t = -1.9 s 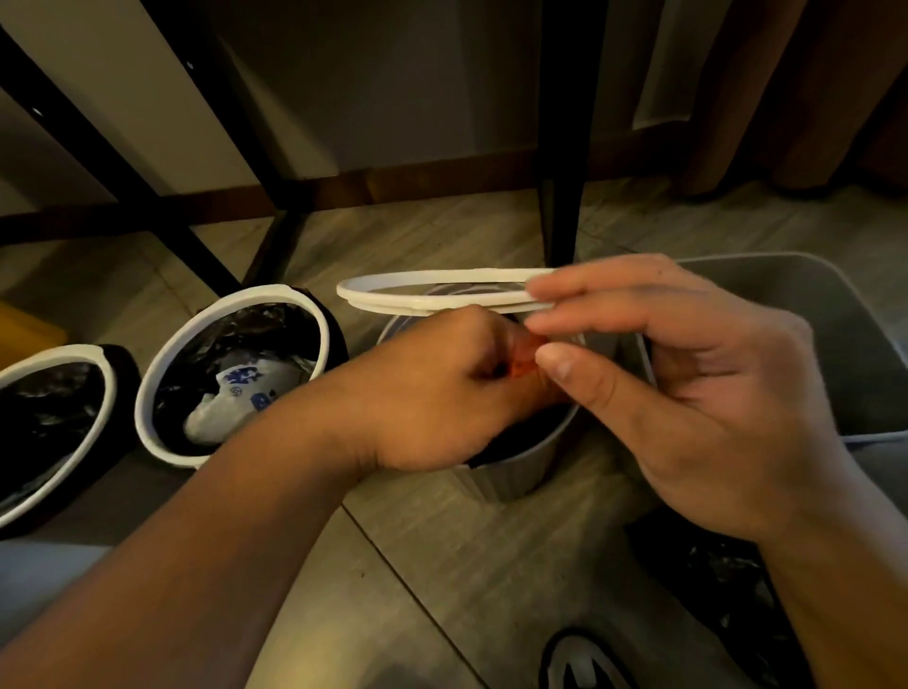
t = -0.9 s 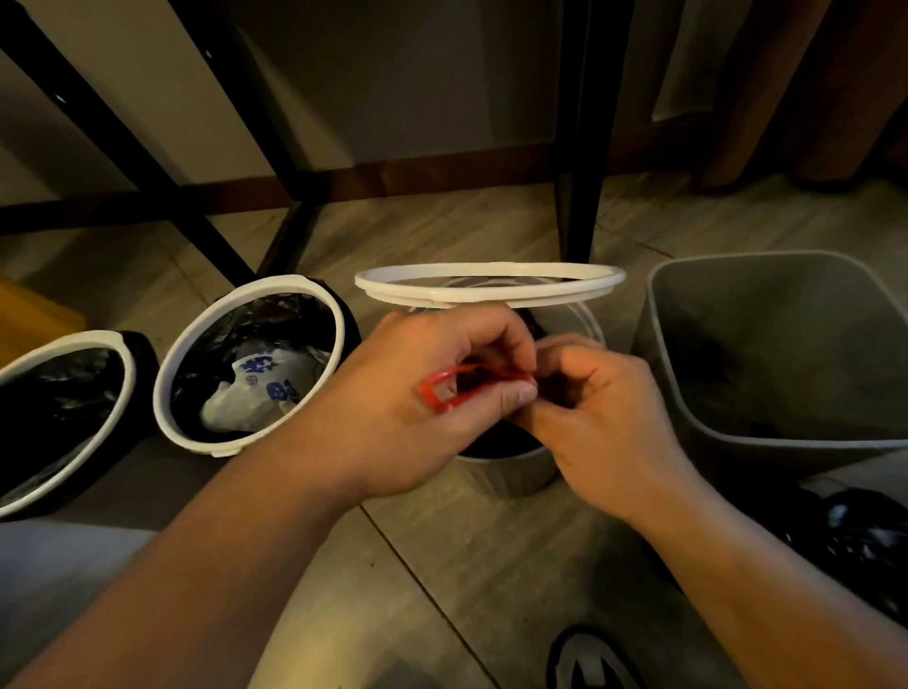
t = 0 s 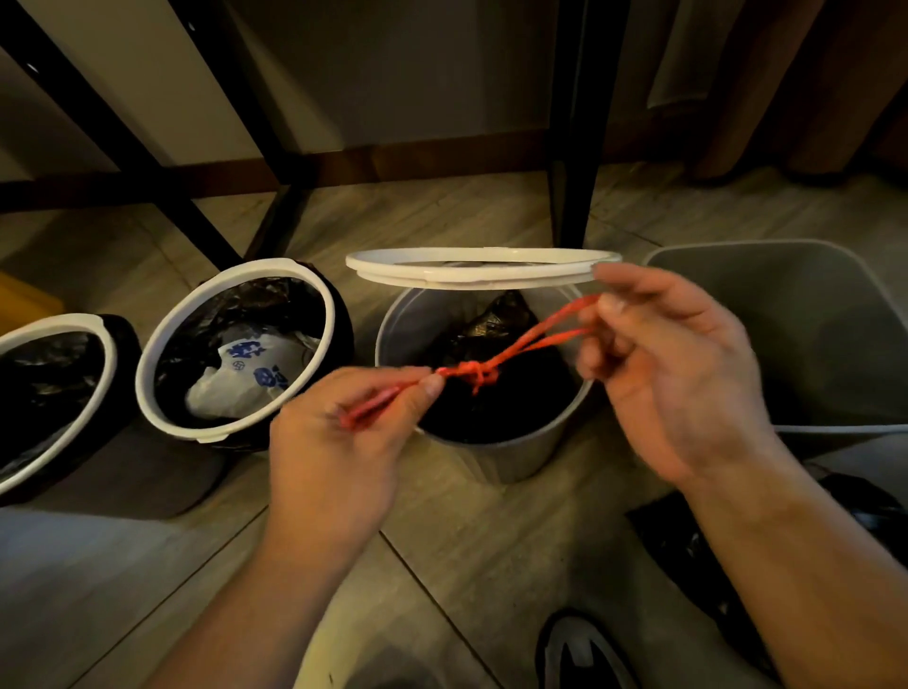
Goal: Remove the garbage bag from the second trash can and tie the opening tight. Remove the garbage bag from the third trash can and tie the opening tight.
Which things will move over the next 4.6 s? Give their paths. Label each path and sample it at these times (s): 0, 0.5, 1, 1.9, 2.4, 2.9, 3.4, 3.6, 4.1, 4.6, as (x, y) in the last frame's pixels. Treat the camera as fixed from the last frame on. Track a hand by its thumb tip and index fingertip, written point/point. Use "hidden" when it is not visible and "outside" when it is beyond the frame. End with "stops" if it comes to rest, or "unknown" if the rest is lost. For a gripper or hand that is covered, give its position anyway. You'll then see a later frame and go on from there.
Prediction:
black garbage bag with red drawstring: (490, 376) (486, 377) (506, 365) (491, 477) (470, 632) (497, 608) (412, 530) (375, 534) (109, 473) (109, 473)
left hand: (434, 388)/(431, 375) (371, 408)/(371, 416) (463, 397)/(475, 364) unknown
right hand: (604, 302)/(597, 275) (664, 347)/(686, 324) (580, 379)/(581, 358) (583, 366)/(579, 341) (570, 366)/(576, 333) (560, 380)/(578, 334) (570, 362)/(582, 323) (623, 369)/(620, 339) (77, 368)/(84, 372) (189, 443)/(190, 430)

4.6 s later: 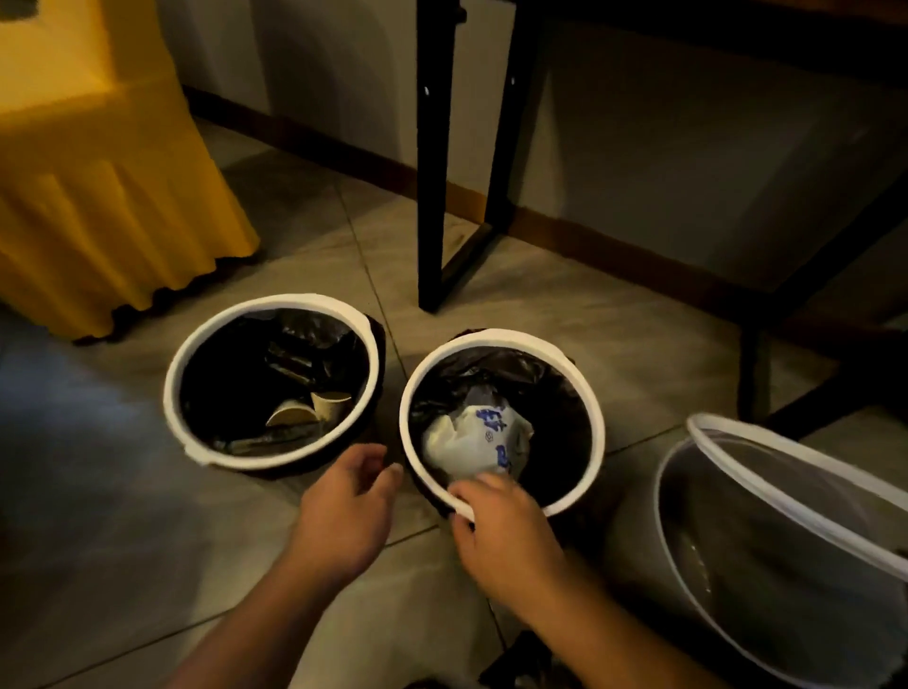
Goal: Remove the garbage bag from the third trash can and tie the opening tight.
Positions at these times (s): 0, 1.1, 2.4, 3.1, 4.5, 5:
black garbage bag with white wrapper: (499, 423) (499, 423) (494, 427) (501, 443) (458, 458) (470, 458)
white trash can rim ring: (502, 423) (494, 420) (552, 252) (530, 361) stops
left hand: (395, 465)/(391, 456) (389, 417)/(424, 423) (422, 414)/(425, 398) (445, 427)/(417, 439) (385, 487)/(370, 430) (394, 511)/(369, 451)
right hand: (452, 513)/(444, 492) (452, 504)/(438, 476) (620, 323)/(626, 308) (588, 365)/(590, 369) (576, 474)/(591, 452) (579, 474)/(593, 450)

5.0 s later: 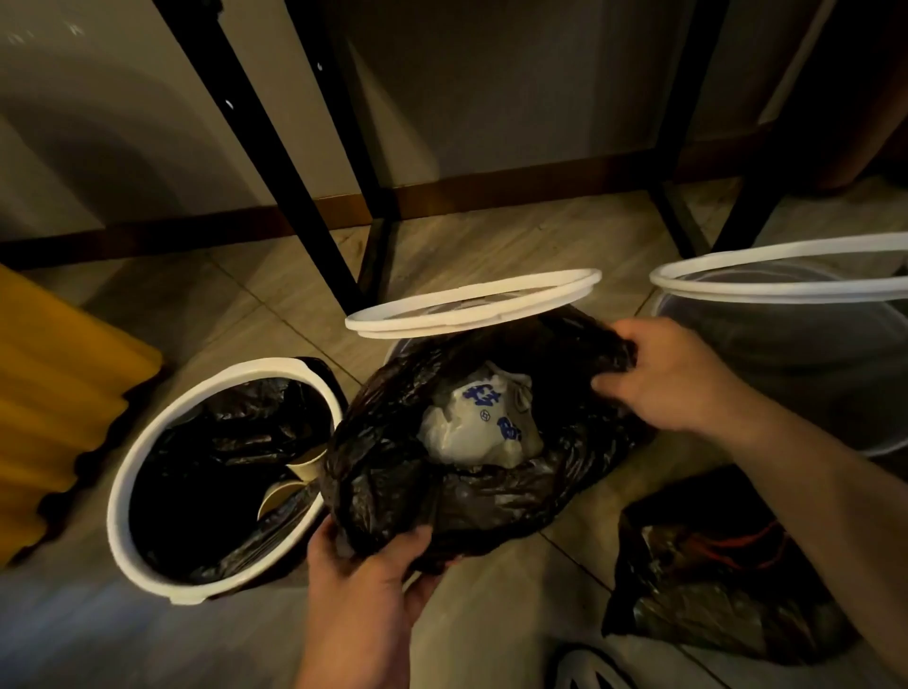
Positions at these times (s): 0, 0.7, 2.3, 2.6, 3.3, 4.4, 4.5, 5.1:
black garbage bag with white wrapper: (475, 433) (453, 436) (442, 442) (422, 404) (427, 403) (455, 436) (454, 436) (461, 426)
left hand: (426, 528)/(369, 484) (432, 526)/(414, 522) (265, 272)/(402, 308) unknown
right hand: (584, 385)/(583, 355) (506, 354)/(504, 331) (405, 420)/(412, 358) (365, 418)/(383, 378) (387, 404)/(403, 391) (490, 331)/(483, 352) (552, 276)/(553, 307) (628, 232)/(606, 254)

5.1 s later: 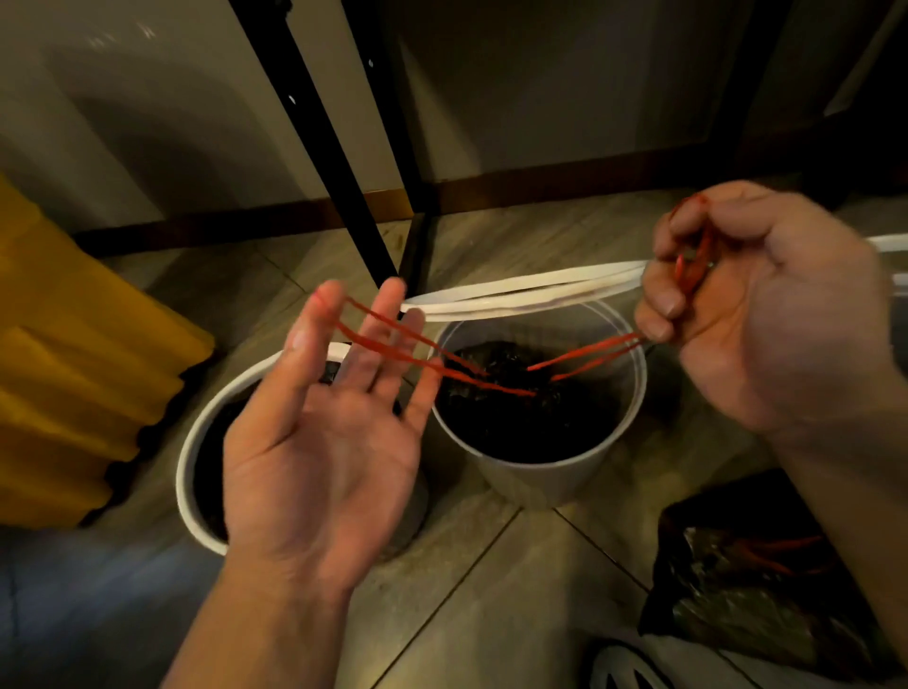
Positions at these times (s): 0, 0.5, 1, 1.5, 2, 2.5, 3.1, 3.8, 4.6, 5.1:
black garbage bag with white wrapper: (522, 405) (557, 415) (535, 417) (486, 409) (508, 428) (519, 416) (517, 405) (528, 402) (539, 391) (506, 305)
left hand: (342, 326)/(356, 290) (575, 326)/(585, 344) (505, 279)/(536, 325) (489, 309)/(494, 307) (499, 431)/(501, 401) (488, 420)/(499, 404) (406, 442)/(414, 435) (521, 425)/(470, 342) (489, 373)/(508, 356) (391, 192)/(415, 175)
right hand: (701, 217)/(680, 237) (544, 302)/(575, 261) (544, 297)/(546, 279) (494, 404)/(505, 325) (510, 369)/(495, 354) (535, 384)/(518, 340) (667, 335)/(669, 318) (647, 374)/(643, 348) (618, 389)/(626, 390) (618, 380)/(619, 387)

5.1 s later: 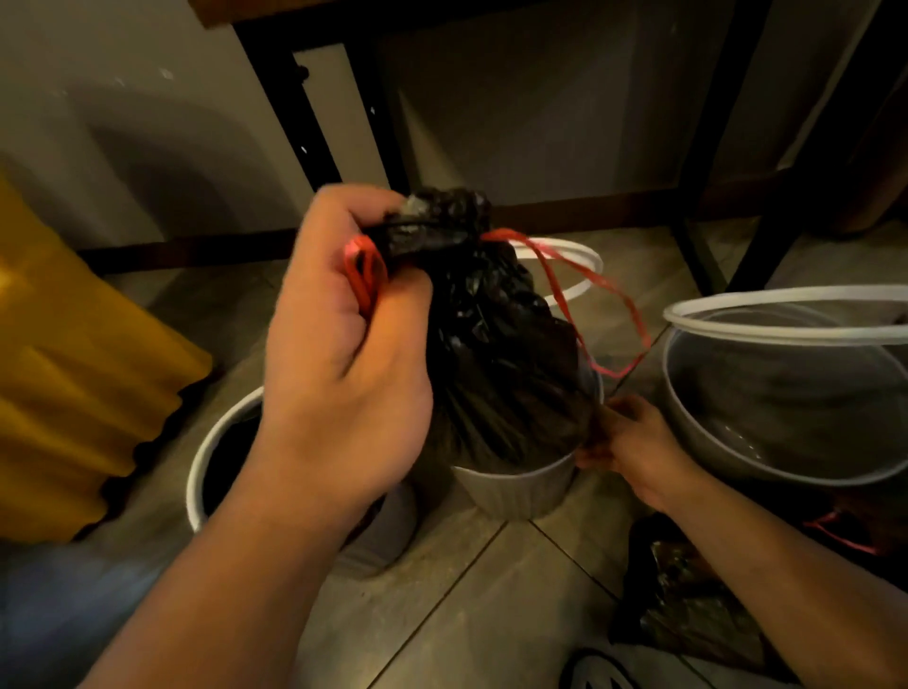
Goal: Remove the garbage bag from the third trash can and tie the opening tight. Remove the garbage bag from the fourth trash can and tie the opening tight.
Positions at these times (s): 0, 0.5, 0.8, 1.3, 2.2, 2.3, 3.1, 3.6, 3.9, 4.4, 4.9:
black garbage bag with white wrapper: (490, 348) (468, 539) (556, 597) (520, 584) (564, 631) (568, 638) (480, 593) stops
black garbage bag with paper cups: (227, 462) (227, 462) (227, 462) (227, 462) (227, 462) (227, 462) (227, 462) (227, 462) (227, 462) (107, 505) (82, 511)
white trash can rim ring: (227, 457) (227, 457) (227, 457) (227, 457) (227, 457) (227, 457) (221, 468) (210, 477) (171, 476) (60, 365) (135, 326)
left hand: (408, 281)/(426, 272) (411, 471)/(423, 444) (510, 552)/(514, 531) (564, 569)/(547, 523) (528, 679)/(547, 550) outside/(535, 550) (198, 462)/(187, 452) (207, 471)/(213, 461) (183, 452)/(208, 457) (216, 479)/(210, 471) (211, 489)/(197, 468)
right hand: (589, 407)/(591, 413) (581, 407)/(589, 413) (585, 408)/(593, 410) (587, 407)/(589, 422) (454, 569)/(451, 560) (435, 564)/(433, 556) (240, 593)/(237, 543) (254, 599)/(248, 575) (212, 586)/(217, 562) (213, 271)/(207, 263) (289, 266)/(284, 211)

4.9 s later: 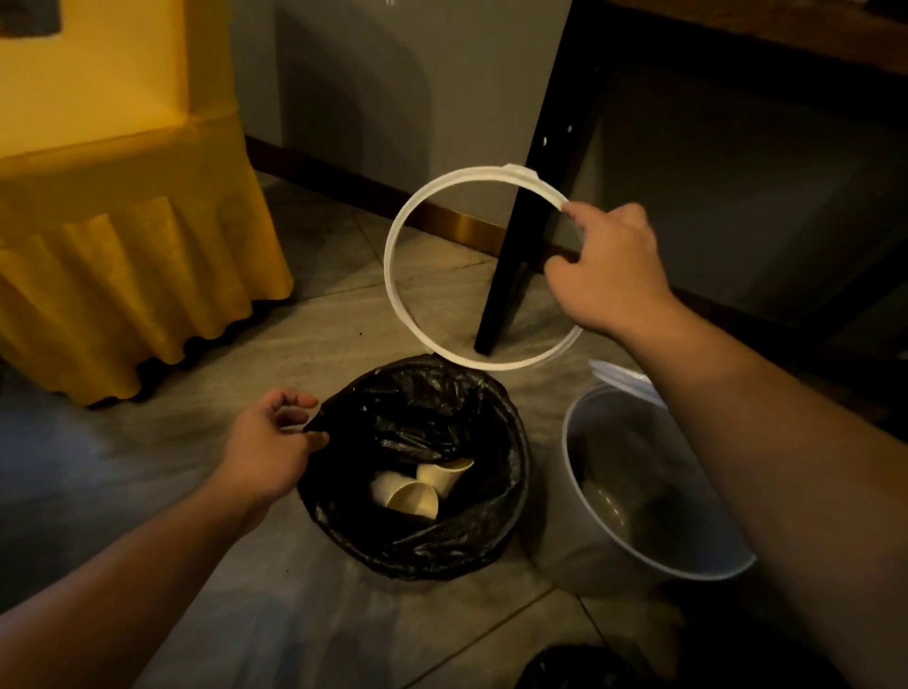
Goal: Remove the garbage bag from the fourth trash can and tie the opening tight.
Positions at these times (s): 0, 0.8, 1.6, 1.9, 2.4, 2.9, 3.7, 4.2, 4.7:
black garbage bag with paper cups: (416, 466) (437, 462) (440, 476) (434, 476) (429, 501) (467, 500) (442, 516) (436, 488) (436, 518)
white trash can rim ring: (487, 267) (479, 376) stops
left hand: (322, 436)/(320, 408) (339, 415)/(345, 394) (366, 384)/(376, 394) (376, 396)/(363, 393) (352, 434)/(381, 406) (355, 435)/(397, 357) (323, 462)/(373, 358) (360, 394)/(373, 360) (340, 456)/(381, 413)
right hand: (552, 258)/(564, 200) (495, 378)/(502, 381) (496, 372)/(497, 385) (483, 363)/(497, 397) (527, 486)/(536, 466) (575, 471)/(596, 493) (534, 539)/(529, 523) (550, 542)/(545, 542) (538, 539)/(543, 544)

